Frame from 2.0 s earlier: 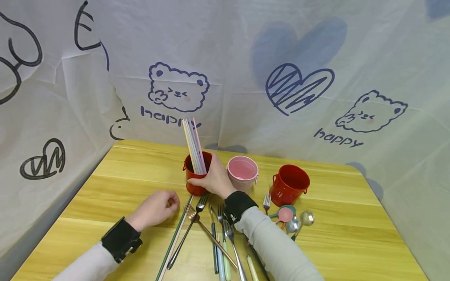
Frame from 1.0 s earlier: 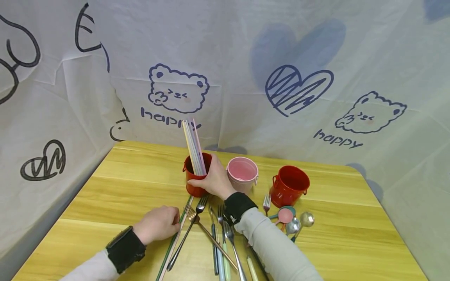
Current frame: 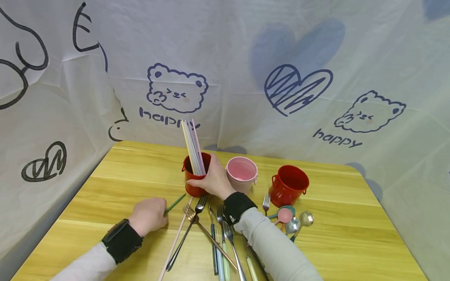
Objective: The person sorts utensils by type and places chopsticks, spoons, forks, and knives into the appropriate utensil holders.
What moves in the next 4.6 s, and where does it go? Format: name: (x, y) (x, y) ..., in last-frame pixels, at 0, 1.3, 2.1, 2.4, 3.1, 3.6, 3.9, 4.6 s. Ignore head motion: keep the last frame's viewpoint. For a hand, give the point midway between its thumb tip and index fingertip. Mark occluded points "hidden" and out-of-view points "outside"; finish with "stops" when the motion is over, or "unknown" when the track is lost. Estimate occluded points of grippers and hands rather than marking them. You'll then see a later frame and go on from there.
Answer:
green straw: (166, 212) (155, 181) (170, 128) (175, 131) (187, 150) stops
left hand: (166, 214) (163, 166) (171, 124) (175, 126) (180, 159) (175, 186) (175, 204) (181, 220)

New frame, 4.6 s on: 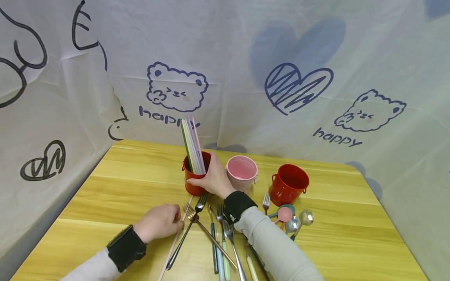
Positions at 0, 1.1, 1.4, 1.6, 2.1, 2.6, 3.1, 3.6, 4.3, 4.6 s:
pale pink straw: (175, 239) (164, 213) (160, 216) (148, 232) (155, 221) (161, 192) (168, 146) (172, 122) (186, 149) (186, 149)
left hand: (181, 219) (164, 217) (163, 216) (164, 214) (166, 201) (167, 176) (168, 138) (172, 119) (177, 149) (176, 158)

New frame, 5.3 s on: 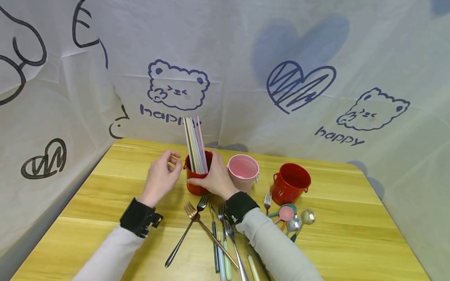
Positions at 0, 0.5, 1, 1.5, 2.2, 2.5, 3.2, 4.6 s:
pink plastic spoon: (281, 219) (281, 219) (281, 219) (281, 219) (281, 219) (281, 219) (271, 225) (285, 191)
left hand: (181, 159) (186, 154) (214, 156) (241, 163) (244, 165) (246, 163) (245, 168) (245, 169)
right hand: (198, 163) (208, 163) (244, 181) (287, 199) (292, 222) (278, 220) (268, 219) (275, 191)

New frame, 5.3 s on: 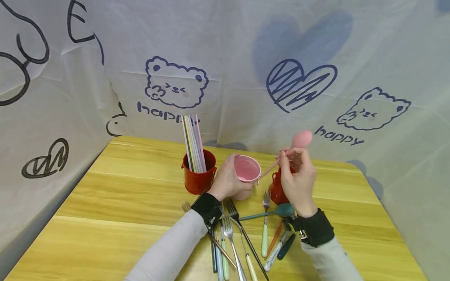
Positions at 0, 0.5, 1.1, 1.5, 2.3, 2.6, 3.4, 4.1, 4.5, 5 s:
pink plastic spoon: (285, 157) (255, 154) (248, 166) stops
gold spoon with dark green handle: (288, 244) (288, 244) (288, 244) (288, 244) (288, 244) (288, 244) (291, 232) (294, 231) (299, 229) (310, 211)
right hand: (278, 154) (256, 156) (267, 181) (277, 197) (282, 227) (281, 227) (283, 222) (286, 224) (293, 221) (304, 206)

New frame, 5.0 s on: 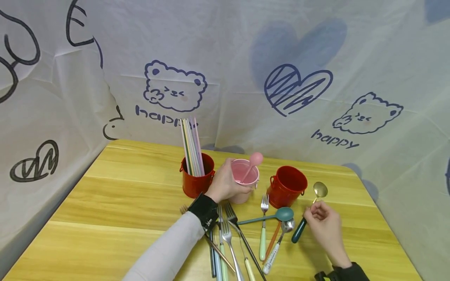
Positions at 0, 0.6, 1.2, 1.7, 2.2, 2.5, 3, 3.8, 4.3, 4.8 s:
gold spoon with dark green handle: (309, 213) (301, 187) (285, 160) (266, 158) (258, 168) (249, 168) stops
right hand: (302, 208) (295, 184) (282, 158) (261, 154) (260, 159) (262, 169) (270, 193) (268, 212) (261, 214) (263, 217)

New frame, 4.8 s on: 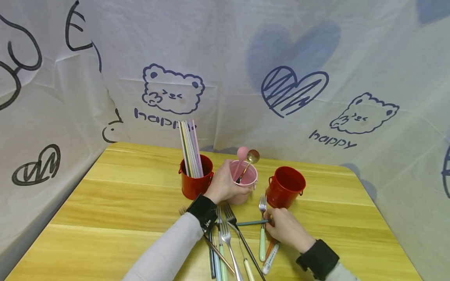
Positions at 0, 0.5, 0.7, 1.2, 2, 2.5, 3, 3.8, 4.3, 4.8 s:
teal plastic spoon: (266, 222) (268, 222) (269, 223) (271, 222) (275, 188) (275, 163) (267, 156) (244, 170) stops
right hand: (262, 218) (266, 218) (267, 219) (263, 212) (270, 181) (270, 160) (265, 151) (260, 166) (262, 182) (267, 198)

